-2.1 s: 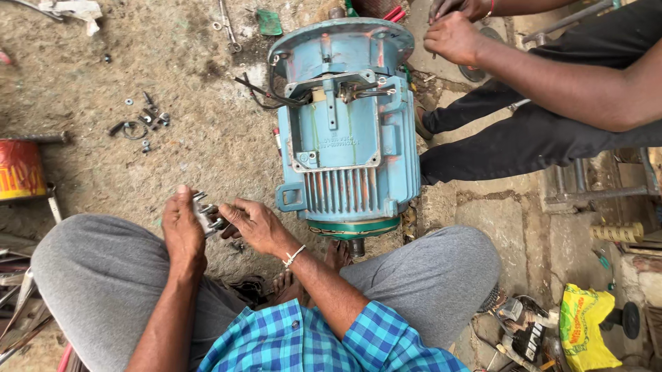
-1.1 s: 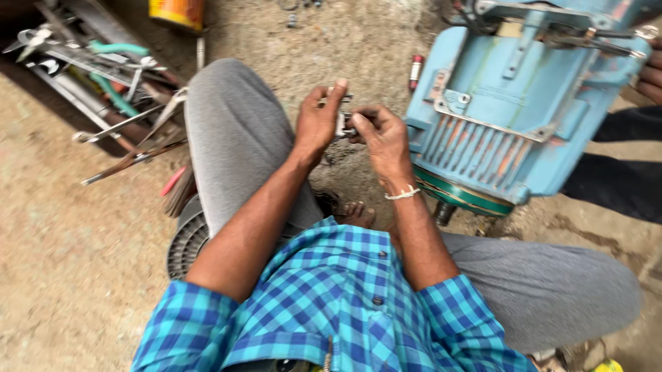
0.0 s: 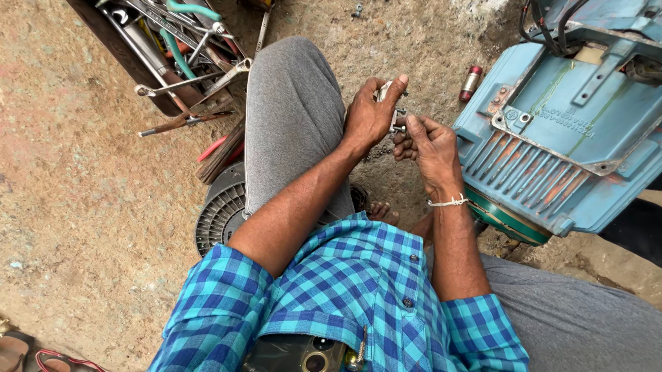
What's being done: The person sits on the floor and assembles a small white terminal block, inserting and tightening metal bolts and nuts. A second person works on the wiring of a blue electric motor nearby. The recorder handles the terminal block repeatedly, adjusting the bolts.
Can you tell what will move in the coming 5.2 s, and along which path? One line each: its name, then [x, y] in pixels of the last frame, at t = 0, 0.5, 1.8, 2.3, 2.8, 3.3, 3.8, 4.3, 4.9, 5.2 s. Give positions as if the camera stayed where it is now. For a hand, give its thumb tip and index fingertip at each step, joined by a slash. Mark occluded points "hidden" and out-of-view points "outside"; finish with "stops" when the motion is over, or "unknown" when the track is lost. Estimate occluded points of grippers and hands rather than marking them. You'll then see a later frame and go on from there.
left hand: [402, 79]/[389, 92] [383, 75]/[383, 89] [400, 71]/[389, 85] [402, 73]/[395, 95] [393, 76]/[390, 105] [397, 74]/[395, 102] [398, 70]/[395, 101] [394, 68]/[395, 98] [379, 74]/[392, 92] [380, 79]/[393, 92]
right hand: [405, 121]/[397, 122] [391, 144]/[386, 139] [397, 127]/[395, 117] [392, 138]/[393, 120] [394, 136]/[391, 123] [396, 132]/[394, 128] [399, 131]/[397, 122] [410, 129]/[406, 123] [381, 153]/[383, 141] [414, 116]/[410, 115]

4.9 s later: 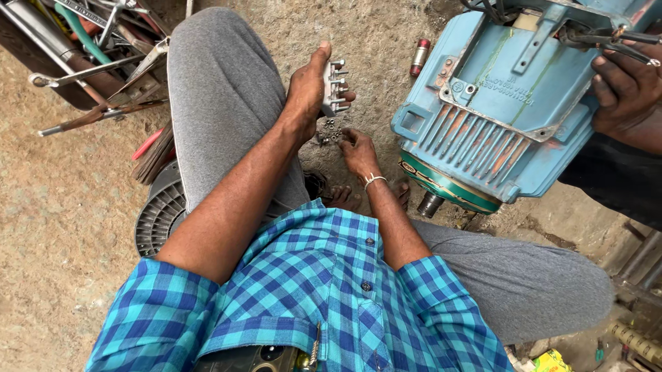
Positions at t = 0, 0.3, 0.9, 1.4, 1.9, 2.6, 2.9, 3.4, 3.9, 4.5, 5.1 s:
white terminal block with metal bolts: [333, 88] [333, 89] [348, 93] [351, 81] [355, 74] [351, 71] [351, 71] [355, 72] [352, 70] [340, 86] [326, 99]
left hand: [323, 46]/[340, 65] [324, 51]/[341, 66] [345, 64]/[354, 78] [353, 50]/[355, 65] [350, 42]/[347, 54] [354, 42]/[345, 55] [354, 42]/[345, 54] [355, 43]/[345, 57] [352, 42]/[342, 54] [344, 50]/[340, 63] [333, 58]/[332, 74]
right hand: [335, 131]/[337, 119] [363, 90]/[360, 89] [352, 104]/[350, 108] [354, 89]/[349, 87] [352, 80]/[350, 70] [348, 81]/[350, 68] [346, 83]/[347, 63] [356, 75]/[350, 71] [350, 84]/[350, 71] [340, 92]/[336, 78] [332, 97]/[327, 93]

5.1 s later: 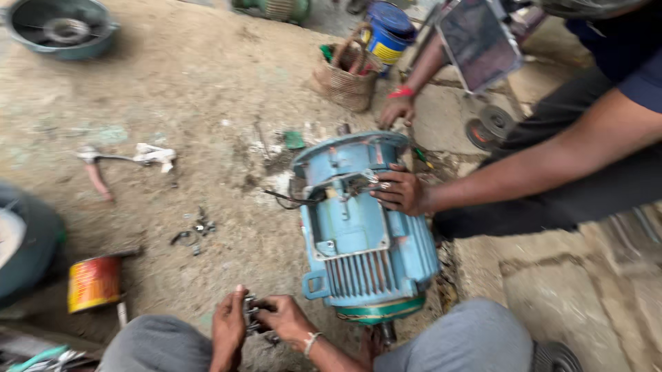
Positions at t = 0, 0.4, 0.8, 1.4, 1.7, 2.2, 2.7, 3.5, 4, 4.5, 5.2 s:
white terminal block with metal bolts: [251, 315] [245, 319] [241, 318] [243, 319] [249, 321] [256, 323] [256, 325] [257, 316] [263, 315] [258, 298] [256, 316]
left hand: [239, 286]/[248, 293] [233, 288]/[243, 296] [230, 288]/[239, 299] [234, 288]/[242, 297] [240, 289]/[249, 297] [249, 291]/[257, 301] [248, 291]/[255, 301] [250, 285]/[259, 295] [254, 282]/[262, 295] [255, 275]/[264, 285] [248, 280]/[256, 290]
right hand: [255, 311]/[251, 310] [258, 311]/[256, 310] [281, 324]/[275, 324] [267, 298]/[269, 307] [257, 300]/[257, 303] [259, 312]/[263, 309] [261, 310]/[264, 305] [267, 305]/[272, 292] [337, 221]/[323, 226] [311, 227]/[298, 237] [261, 305]/[260, 303]

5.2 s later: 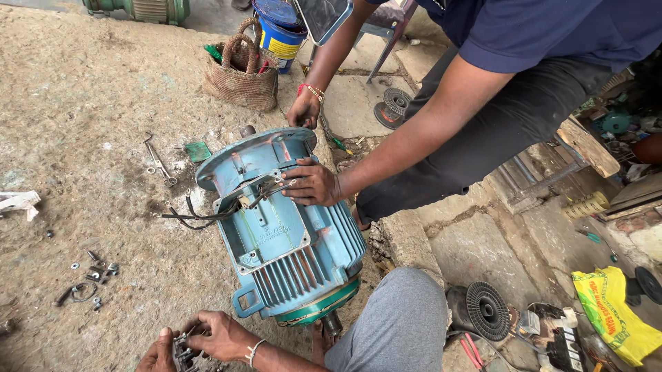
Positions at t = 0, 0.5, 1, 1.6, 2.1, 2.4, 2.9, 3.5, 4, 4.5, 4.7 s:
white terminal block with metal bolts: [183, 350] [187, 349] [191, 352] [187, 353] [188, 347] [196, 349] [190, 352] [186, 352] [191, 349] [202, 325] [195, 320]
left hand: [166, 314]/[180, 322] [169, 316]/[184, 324] [171, 319]/[184, 327] [169, 322]/[180, 326] [168, 327]/[184, 339] [172, 326]/[190, 332] [168, 326]/[185, 332] [161, 327]/[182, 332] [167, 325]/[179, 332] [173, 312]/[183, 318] [165, 309]/[172, 315]
right hand: [184, 337]/[185, 335] [187, 333]/[189, 334] [189, 331]/[189, 329] [184, 337]/[183, 333] [189, 335]/[187, 332] [197, 318]/[195, 321] [192, 330]/[190, 334] [182, 345]/[188, 349] [185, 344]/[186, 351] [204, 314]/[198, 322] [202, 306]/[199, 316]

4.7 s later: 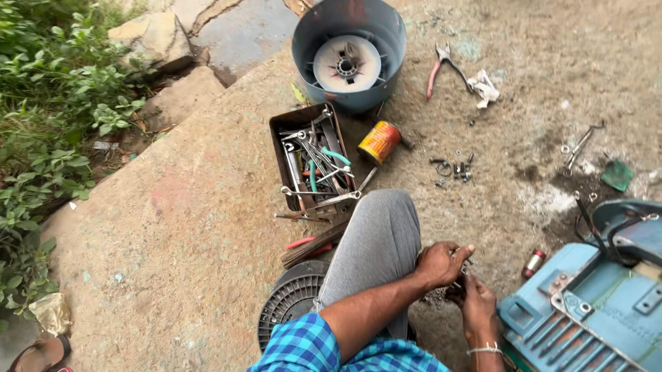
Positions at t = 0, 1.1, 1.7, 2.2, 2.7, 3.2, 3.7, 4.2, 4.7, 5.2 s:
white terminal block with metal bolts: [460, 274] [462, 270] [463, 268] [465, 269] [464, 267] [455, 278] [446, 267] [443, 260] stops
left hand: [473, 251]/[460, 253] [475, 249]/[457, 250] [475, 249]/[460, 251] [477, 249]/[459, 249] [474, 245]/[461, 251] [469, 246]/[460, 252] [457, 234]/[455, 249] [443, 231]/[461, 246] [447, 231]/[464, 246] [449, 232]/[458, 242]
right hand: [471, 273]/[457, 272] [461, 278]/[459, 269] [462, 276]/[458, 267] [465, 273]/[460, 267] [469, 272]/[459, 269] [466, 273]/[453, 284] [466, 274]/[462, 270] [456, 294]/[451, 287] [451, 300]/[450, 292] [471, 267]/[462, 280]

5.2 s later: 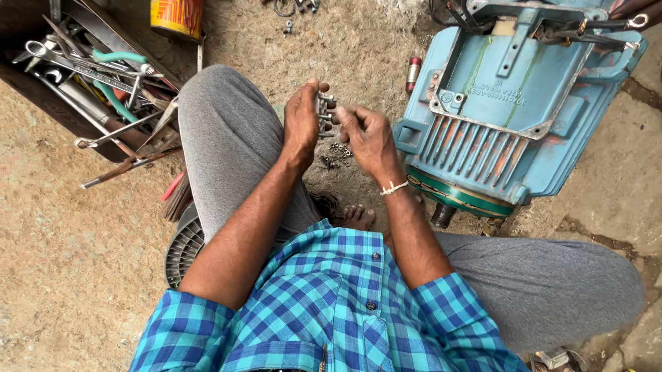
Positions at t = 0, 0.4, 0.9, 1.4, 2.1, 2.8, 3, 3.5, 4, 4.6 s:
white terminal block with metal bolts: [323, 115] [333, 108] [341, 114] [341, 116] [340, 105] [345, 105] stops
left hand: [308, 83]/[326, 88] [337, 91]/[336, 94] [344, 100]/[337, 100] [346, 104]/[338, 105] [341, 94]/[334, 102] [339, 87]/[337, 96] stops
right hand: [342, 110]/[342, 128] [347, 113]/[350, 112] [346, 121]/[350, 117] [350, 123]/[351, 121] [345, 113]/[347, 112] [352, 99]/[344, 114] [349, 101]/[347, 105] [350, 102]/[349, 108] [345, 109]/[348, 106] [343, 107]/[346, 96]

